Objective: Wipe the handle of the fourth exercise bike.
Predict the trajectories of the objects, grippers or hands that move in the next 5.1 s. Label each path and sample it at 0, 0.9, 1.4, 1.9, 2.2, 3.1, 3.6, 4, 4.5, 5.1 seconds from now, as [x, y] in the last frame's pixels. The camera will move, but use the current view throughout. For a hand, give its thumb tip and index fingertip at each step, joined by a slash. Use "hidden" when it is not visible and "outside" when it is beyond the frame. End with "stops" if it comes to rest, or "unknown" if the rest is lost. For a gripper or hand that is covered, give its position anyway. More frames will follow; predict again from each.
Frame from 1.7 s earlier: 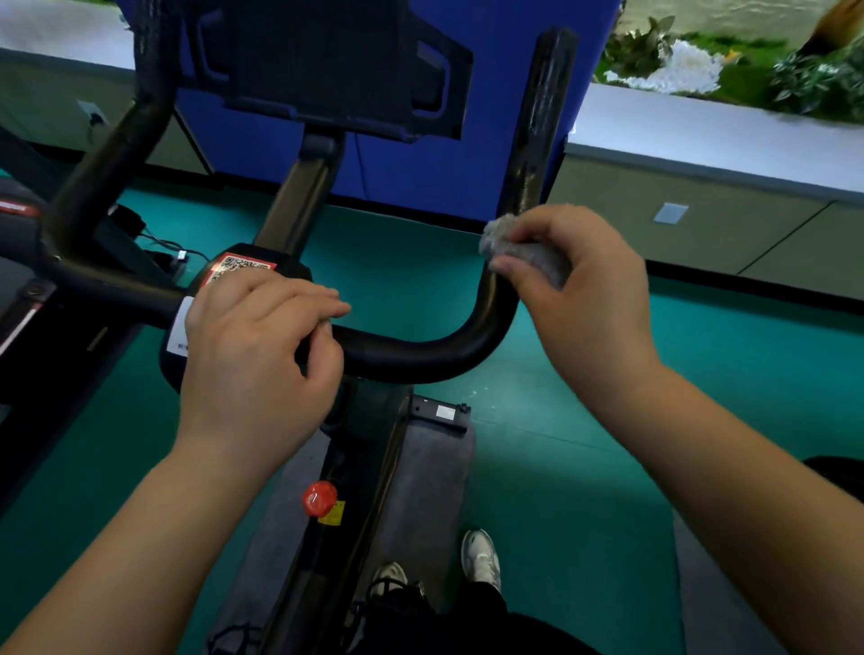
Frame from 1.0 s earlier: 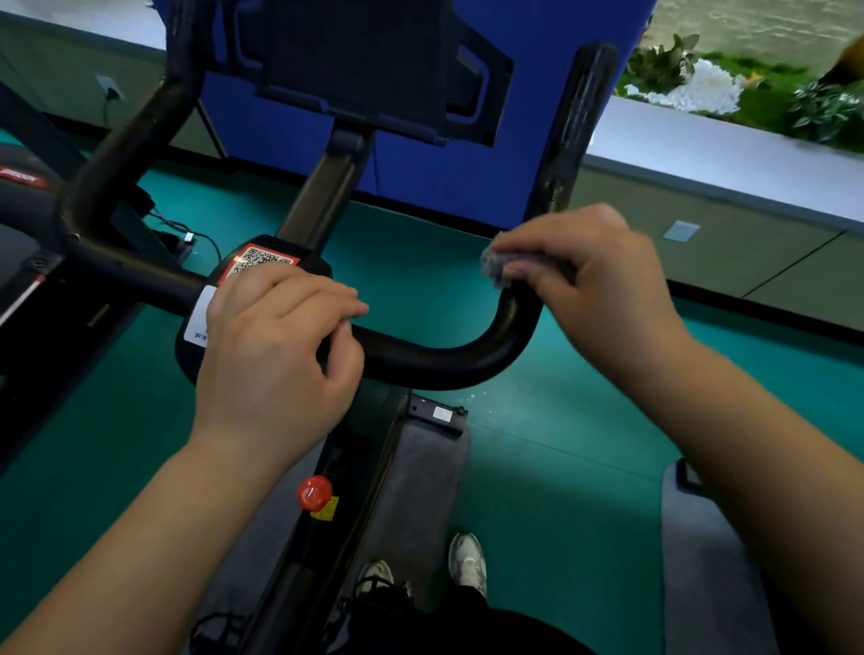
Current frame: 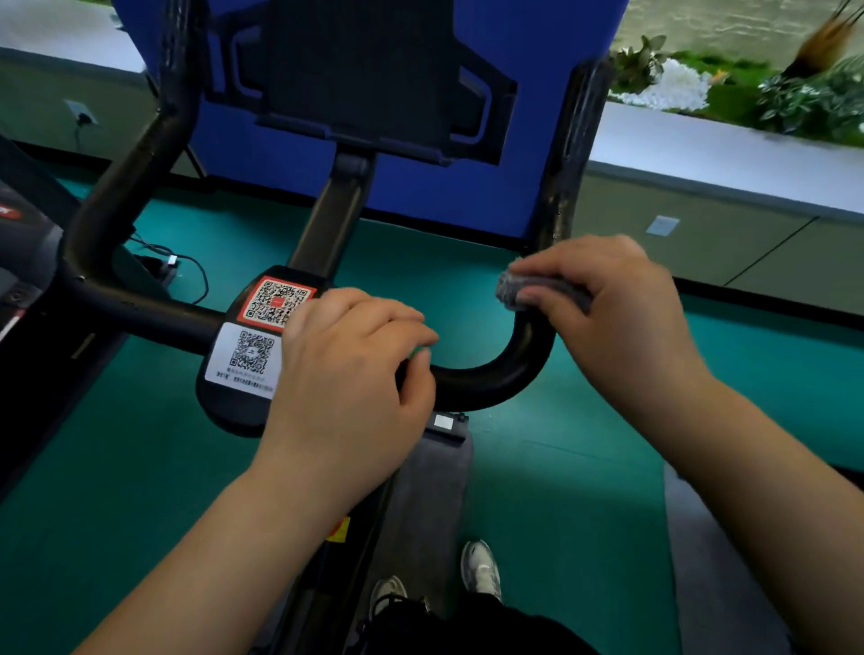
small gray cleaning cloth: [537, 290] [559, 208] [562, 203] [570, 132] [565, 188] [569, 126] [602, 134] [586, 157] [579, 159] [574, 212]
left hand: [419, 349]/[432, 338] [560, 263]/[537, 236] [567, 235]/[537, 198] [570, 226]/[548, 192] [573, 224]/[543, 185] [571, 218]/[545, 176] [573, 212]/[548, 168] [572, 215]/[550, 170] [573, 220]/[548, 174] [564, 240]/[549, 191]
right hand: [522, 288]/[514, 267] [561, 222]/[547, 189] [568, 213]/[555, 173] [586, 128]/[574, 94] [570, 196]/[561, 158] [572, 132]/[561, 96] [594, 61]/[574, 89] [604, 79]/[571, 87] [607, 77]/[570, 111] [591, 135]/[565, 175]

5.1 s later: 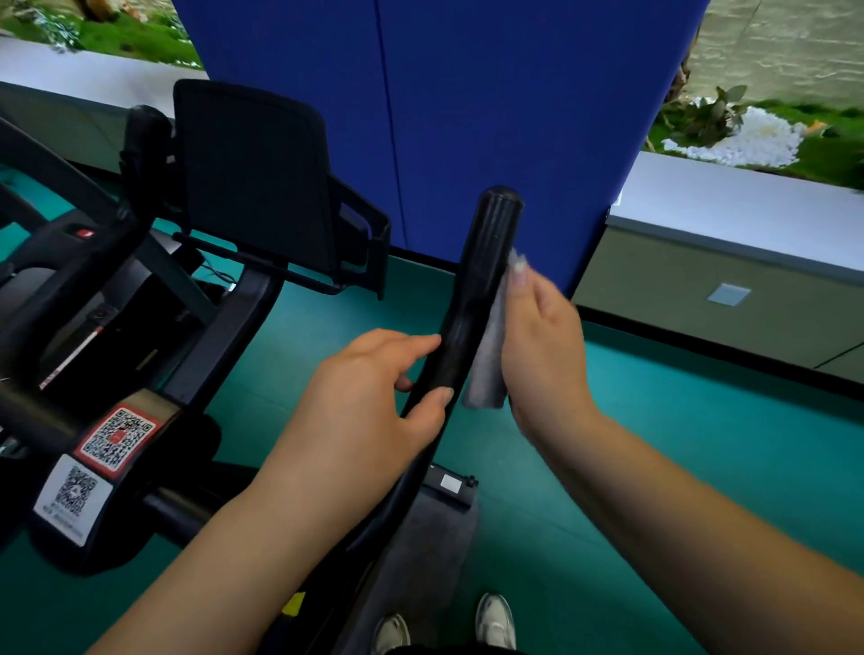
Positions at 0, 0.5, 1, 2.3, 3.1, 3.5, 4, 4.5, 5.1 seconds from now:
small gray cleaning cloth: [490, 346] [485, 229] [452, 262] hidden hidden hidden hidden [374, 457] [461, 515]
left hand: [448, 392]/[447, 329] [432, 404]/[435, 355] [417, 417]/[422, 376] [410, 429]/[419, 380] [337, 451]/[352, 428] [297, 465]/[312, 431] [297, 493]/[319, 456] [273, 533]/[304, 517] [344, 510]/[363, 447]
right hand: [510, 265]/[485, 302] [476, 237]/[478, 188] [437, 268]/[461, 244] [392, 315]/[420, 298] [353, 416]/[385, 418] [325, 485]/[351, 468] [329, 500]/[350, 491] [368, 446]/[379, 413] [443, 519]/[449, 461]

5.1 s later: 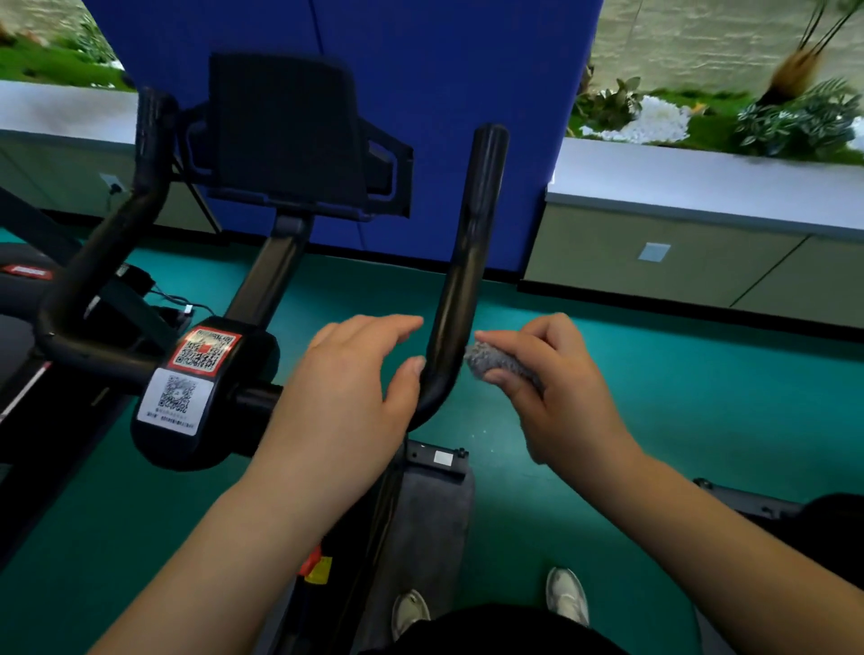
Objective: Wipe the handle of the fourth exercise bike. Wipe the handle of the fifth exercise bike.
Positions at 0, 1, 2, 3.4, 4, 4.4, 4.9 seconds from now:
small gray cleaning cloth: [498, 363] [712, 264] [533, 161] [267, 150] [170, 195] [125, 239] [72, 285]
left hand: [416, 359]/[419, 315] [614, 328]/[598, 309] [497, 234]/[477, 222] [302, 219]/[275, 225] [232, 250]/[203, 265] [204, 276]/[179, 296] [181, 293]/[174, 320]
right hand: [486, 365]/[480, 330] [707, 259]/[694, 250] [529, 160]/[520, 158] [266, 151]/[255, 156] [170, 196]/[160, 205] [125, 240]/[116, 251] [77, 284]/[75, 298]

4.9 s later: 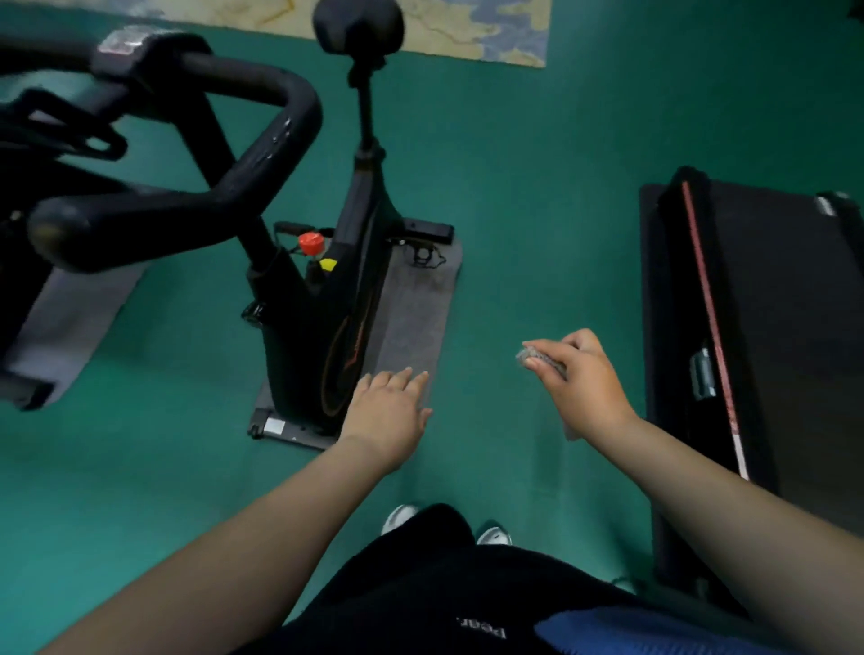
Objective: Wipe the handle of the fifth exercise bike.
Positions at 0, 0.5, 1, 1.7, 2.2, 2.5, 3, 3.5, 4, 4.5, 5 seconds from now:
small gray cleaning cloth: [541, 361] [460, 250] [340, 89] [108, 84] [97, 183] [84, 203] [104, 216] [119, 189] [165, 171] [195, 178] [197, 177]
left hand: [429, 403]/[423, 362] [391, 326]/[381, 293] [351, 267]/[324, 245] [230, 261]/[194, 274] [70, 234]/[37, 188] [58, 229]/[42, 179] [101, 281]/[48, 212] [116, 260]/[53, 170] [112, 265]/[48, 182] [113, 256]/[40, 176] [125, 266]/[33, 170]
right hand: [531, 357]/[526, 345] [449, 251]/[441, 238] [327, 78]/[300, 58] [71, 90]/outside [105, 200]/[53, 215] [73, 221]/[16, 224] [97, 226]/[55, 232] [112, 194]/[67, 202] [121, 205]/[74, 215] [128, 207]/[128, 226] [137, 208]/[131, 225]

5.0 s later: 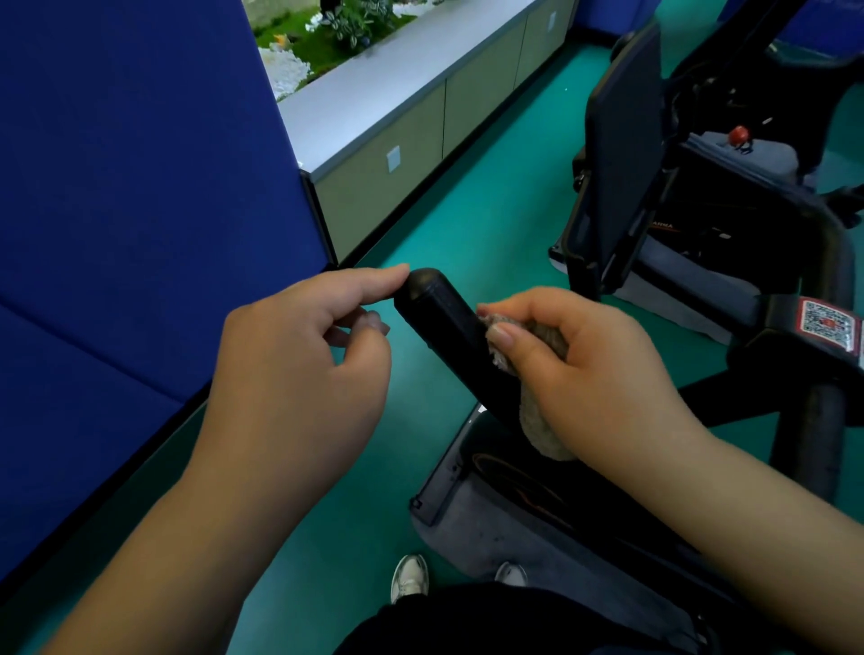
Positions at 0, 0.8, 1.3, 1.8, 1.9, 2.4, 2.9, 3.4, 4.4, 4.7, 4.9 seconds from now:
small gray cleaning cloth: [535, 375] [452, 343] [351, 345] [379, 324] [399, 339] [443, 363] [459, 384] [486, 374] [488, 359] [542, 411] [530, 388]
left hand: [382, 316]/[433, 264] [356, 325]/[384, 306] [335, 325]/[357, 353] [397, 304]/[373, 278] [415, 329]/[396, 307] [440, 368]/[428, 342] [455, 386]/[443, 365] [499, 368]/[483, 336] [491, 366]/[472, 333] [547, 418]/[525, 392] [529, 395]/[505, 370]
right hand: [488, 324]/[473, 320] [436, 319]/[413, 296] [348, 371]/[346, 309] [449, 322]/[426, 256] [453, 335]/[425, 261] [486, 336]/[440, 270] [496, 342]/[441, 273] [542, 365]/[497, 312] [578, 311]/[548, 222] [578, 312]/[545, 221] [573, 312]/[538, 227]

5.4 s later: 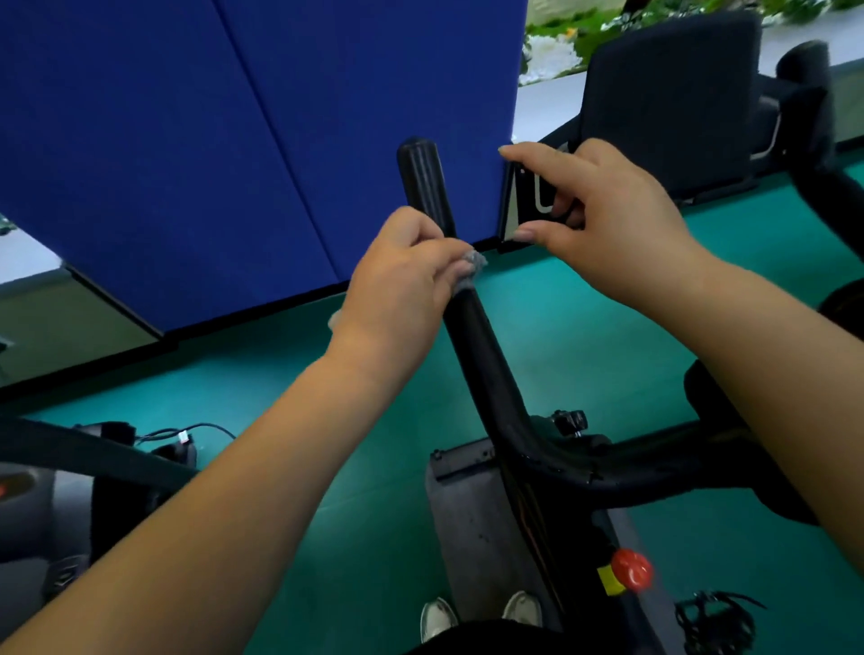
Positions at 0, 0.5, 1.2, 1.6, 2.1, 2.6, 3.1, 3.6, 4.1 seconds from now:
small gray cleaning cloth: [466, 267] [473, 290] [529, 405] [542, 438] [553, 429] [614, 466] [678, 470] [726, 458] [680, 487]
left hand: [462, 261]/[460, 251] [472, 278]/[471, 271] [526, 400]/[523, 390] [532, 439]/[529, 415] [542, 431]/[543, 414] [623, 471]/[593, 440] [686, 473]/[655, 439] [745, 461]/[705, 426] [775, 452]/[747, 423]
right hand: [516, 222]/[507, 138] [516, 223]/[511, 134] [524, 219]/[511, 131] [595, 285]/[565, 208] [735, 343]/[709, 315] [757, 343]/[719, 332] [761, 341]/[723, 331] [759, 341]/[723, 337] [759, 340]/[726, 338]

